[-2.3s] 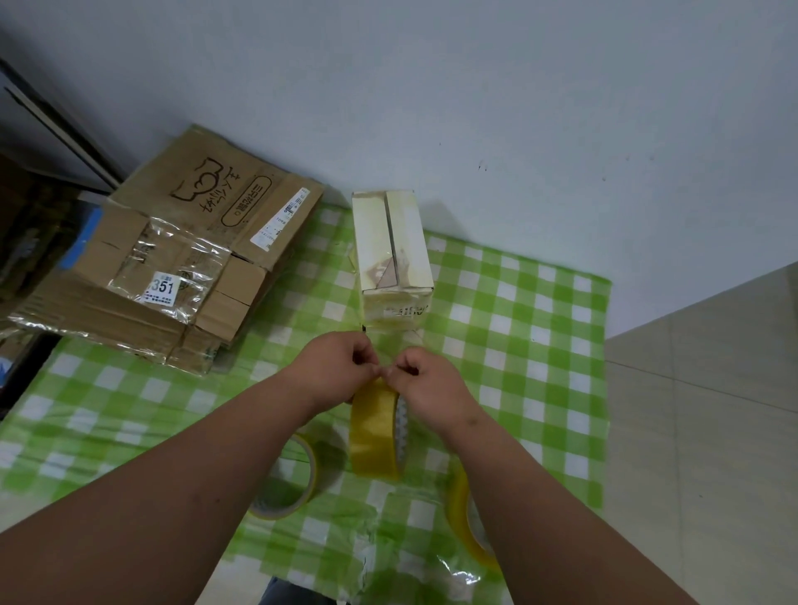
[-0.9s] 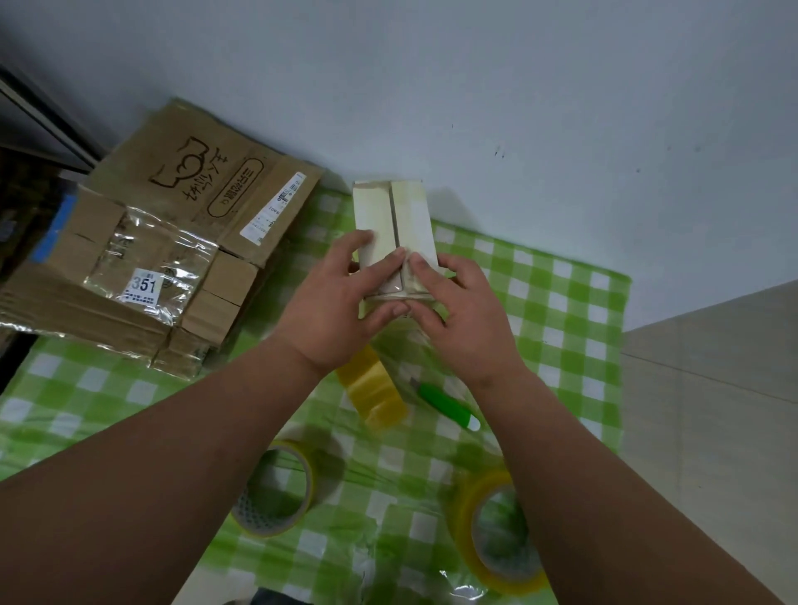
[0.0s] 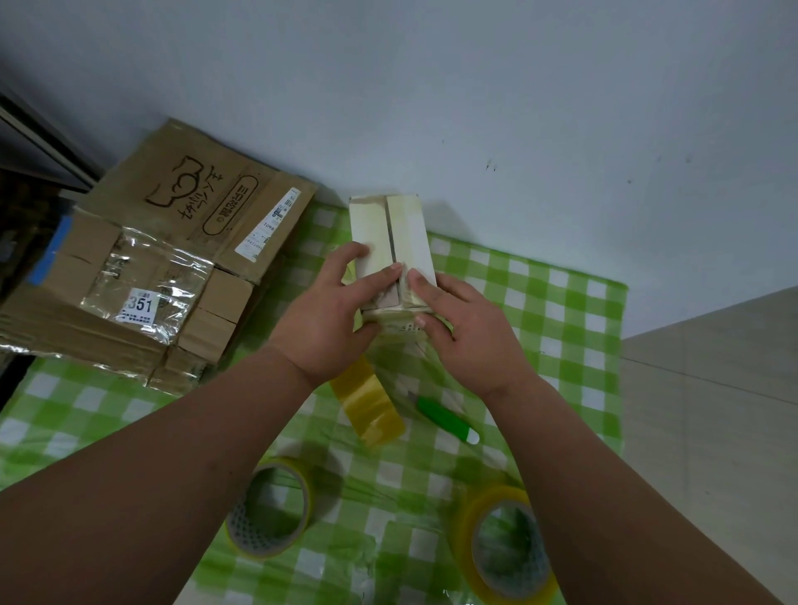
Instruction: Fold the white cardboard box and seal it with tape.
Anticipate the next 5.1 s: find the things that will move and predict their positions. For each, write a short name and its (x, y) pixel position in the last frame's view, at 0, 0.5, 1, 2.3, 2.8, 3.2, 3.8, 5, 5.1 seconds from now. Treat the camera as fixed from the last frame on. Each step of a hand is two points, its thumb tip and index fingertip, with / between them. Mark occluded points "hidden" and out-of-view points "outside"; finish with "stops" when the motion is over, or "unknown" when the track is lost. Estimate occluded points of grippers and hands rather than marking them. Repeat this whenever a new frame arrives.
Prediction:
yellow tape roll: (367, 404) (367, 404) (367, 404) (357, 409) (442, 373) (516, 329) (527, 305) (447, 317) (446, 316)
left hand: (376, 327)/(395, 264) (387, 323)/(394, 261) (325, 324)/(324, 294) (314, 350)/(320, 362) (317, 307)/(317, 311) (307, 284)/(304, 284) (329, 305)/(322, 305) (337, 277)/(347, 263) (358, 283)/(347, 261)
right hand: (422, 315)/(415, 267) (421, 311)/(413, 269) (408, 359)/(423, 375) (366, 429)/(374, 429) (438, 357)/(456, 374) (493, 292)/(506, 309) (494, 272)/(512, 285) (430, 287)/(449, 310) (431, 286)/(432, 296)

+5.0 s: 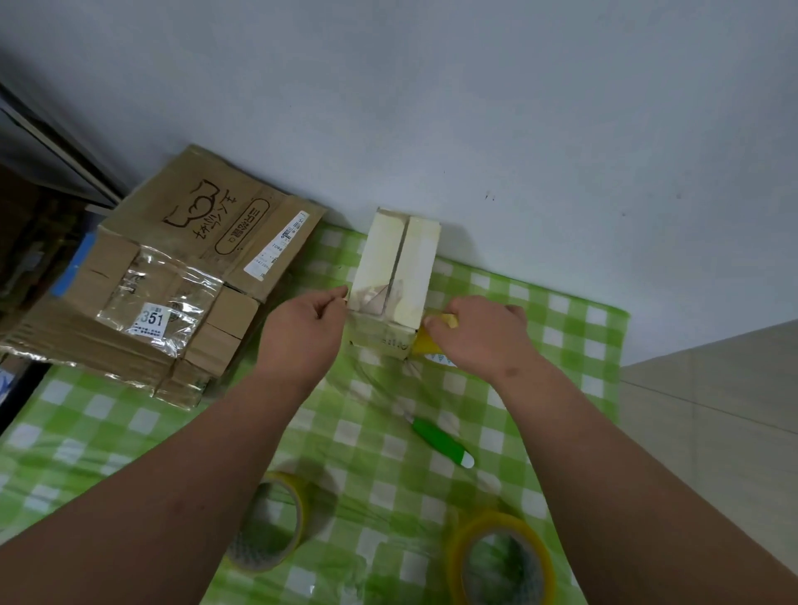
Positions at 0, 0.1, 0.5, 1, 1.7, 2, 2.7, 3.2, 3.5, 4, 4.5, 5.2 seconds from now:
white cardboard box: (394, 282) (397, 281) (400, 280) (400, 279) (408, 280) (406, 278) (428, 290) (426, 291) (423, 291) (428, 286) stops
yellow tape roll: (444, 341) (442, 340) (445, 331) (438, 334) (442, 339) (433, 340) (375, 380) (368, 408) (362, 403) stops
green utility knife: (441, 442) (441, 442) (441, 442) (441, 442) (441, 442) (441, 442) (441, 442) (441, 442) (441, 442) (426, 432) (436, 394) (391, 355)
left hand: (338, 298)/(349, 285) (358, 306)/(349, 283) (362, 320)/(346, 311) (347, 316)/(352, 315) (363, 309)/(356, 314) (359, 300)/(348, 304) (385, 312)/(362, 240) (381, 306)/(361, 238) (379, 307)/(350, 297) (362, 353)/(356, 323) (361, 353)/(361, 356) (373, 347)/(373, 358)
right hand: (428, 311)/(446, 334) (428, 311)/(430, 319) (405, 330)/(430, 316) (402, 327)/(429, 318) (408, 330)/(430, 322) (397, 326)/(422, 314) (372, 374)/(381, 356) (376, 387)/(371, 393) (366, 395)/(363, 392) (445, 434)/(442, 425) (434, 401)/(440, 402) (393, 347)/(396, 343)

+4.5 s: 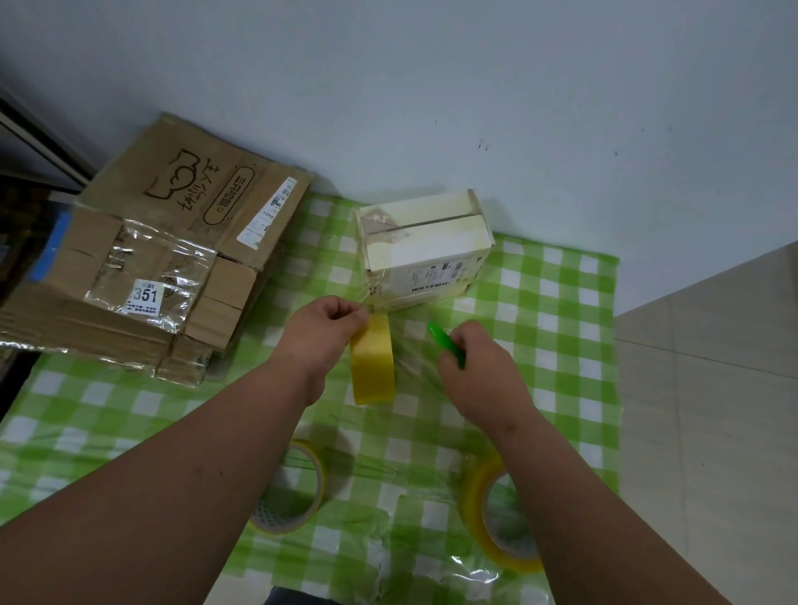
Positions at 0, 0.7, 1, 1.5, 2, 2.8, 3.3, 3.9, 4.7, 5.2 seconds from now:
white cardboard box: (424, 248) (424, 248) (424, 248) (424, 248) (424, 248) (430, 243) (430, 242) (431, 241) (422, 241) (419, 232)
yellow tape roll: (372, 358) (371, 359) (375, 359) (378, 358) (369, 358) (367, 343) (379, 343) (395, 328) (412, 309) (357, 311)
green utility knife: (446, 343) (400, 300) (398, 293) (402, 290) (445, 289) (439, 331) stops
left hand: (366, 313)/(366, 316) (378, 306)/(378, 317) (379, 309)/(375, 318) (377, 309)/(374, 315) (371, 314)/(375, 306) (369, 308)/(365, 320) (374, 319)/(365, 336) (397, 311)/(382, 325) (405, 276)/(406, 288) (351, 258)/(346, 268)
right hand: (443, 353)/(449, 353) (401, 300)/(402, 298) (397, 295)/(402, 297) (396, 293)/(399, 291) (437, 292)/(444, 296) (409, 270)/(418, 225) (381, 262)/(407, 222) (397, 263)/(405, 221) (417, 250)/(454, 190) (419, 260)/(451, 186)

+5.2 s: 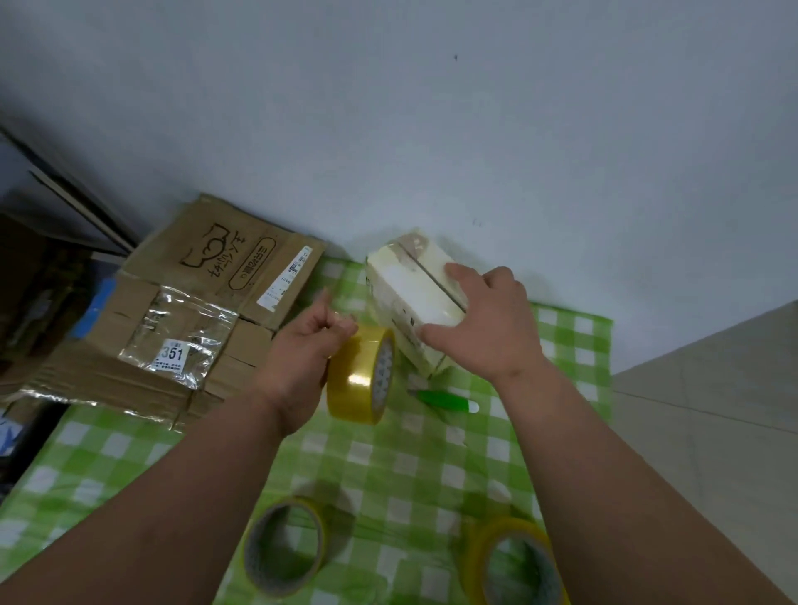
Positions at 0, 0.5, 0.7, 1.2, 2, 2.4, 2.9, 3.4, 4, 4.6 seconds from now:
white cardboard box: (419, 299) (375, 356) (370, 361) (373, 393) (373, 393) (373, 393) (373, 393) (373, 393) (371, 377) (362, 384)
yellow tape roll: (360, 374) (282, 439) (264, 443) (322, 429) (456, 475) (489, 441) (480, 406) (444, 411) (429, 412) (406, 422)
left hand: (357, 324)/(351, 335) (304, 374)/(293, 377) (287, 368)/(275, 375) (306, 346)/(306, 354) (302, 365)/(293, 374) (317, 397)/(316, 398) (318, 398)/(314, 398) (325, 401)/(329, 418) (330, 392)/(308, 411) (366, 373)/(326, 384)
right hand: (418, 327)/(448, 260) (358, 357)/(384, 322) (378, 374)/(384, 330) (290, 477)/(317, 432) (439, 449)/(478, 466) (466, 407)/(504, 435) (452, 376)/(494, 390) (432, 391)/(469, 406) (421, 379)/(439, 396) (397, 372)/(422, 409)

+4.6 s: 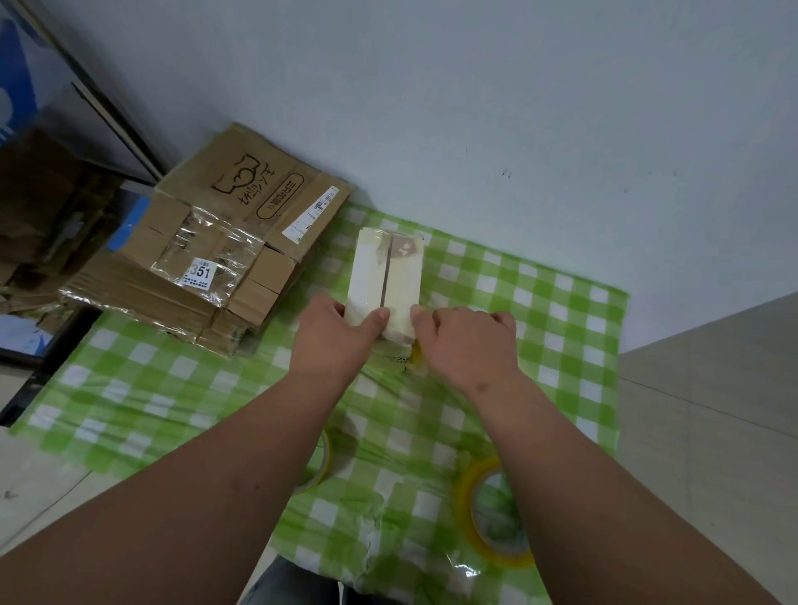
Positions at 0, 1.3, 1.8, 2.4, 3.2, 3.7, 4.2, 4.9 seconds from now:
white cardboard box: (385, 294) (390, 296) (388, 289) (420, 273) (404, 262) (403, 267) (403, 259) (403, 259)
yellow tape roll: (418, 354) (430, 345) (428, 341) (412, 362) (373, 347) (371, 372) stops
green utility knife: (449, 364) (449, 364) (449, 364) (449, 364) (449, 364) (449, 364) (449, 364) (434, 347)
left hand: (384, 305)/(344, 313) (357, 332)/(346, 286) (346, 327)/(342, 292) (381, 271)/(345, 233) (367, 294)/(350, 217) (365, 296)/(346, 225) (361, 314)/(351, 304) (361, 316)/(363, 330)
right hand: (415, 305)/(433, 347) (394, 356)/(438, 349) (395, 341)/(432, 352) (409, 362)/(406, 358) (380, 354)/(373, 357) (373, 357)/(382, 381) (411, 347)/(406, 353) (465, 371)/(466, 364)

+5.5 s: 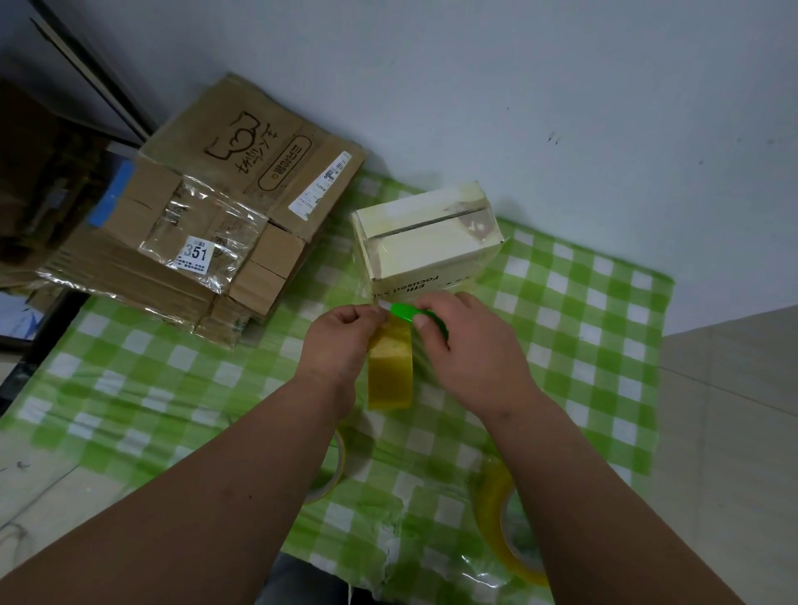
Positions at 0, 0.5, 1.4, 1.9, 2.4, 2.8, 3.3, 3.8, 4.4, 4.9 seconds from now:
yellow tape roll: (390, 363) (388, 362) (385, 365) (385, 369) (389, 368) (387, 373) (395, 382) (386, 418) (374, 412) (374, 412)
green utility knife: (418, 316) (418, 310) (457, 321) hidden hidden hidden hidden (459, 359) stops
left hand: (385, 312)/(387, 317) (387, 313)/(386, 319) (386, 316)/(385, 321) (391, 323)/(392, 326) (390, 327)/(380, 284) (389, 327)/(395, 325) (381, 321)/(387, 328) (353, 312)/(347, 296) (383, 267)/(371, 243) (346, 247)/(347, 230)
right hand: (417, 314)/(412, 300) (414, 306)/(423, 308) (454, 316)/(463, 313) (411, 308)/(410, 319) (402, 318)/(401, 324) (400, 314)/(402, 335) (384, 320)/(383, 306) (361, 357)/(381, 353) (448, 260)/(484, 209) (449, 249)/(499, 215)

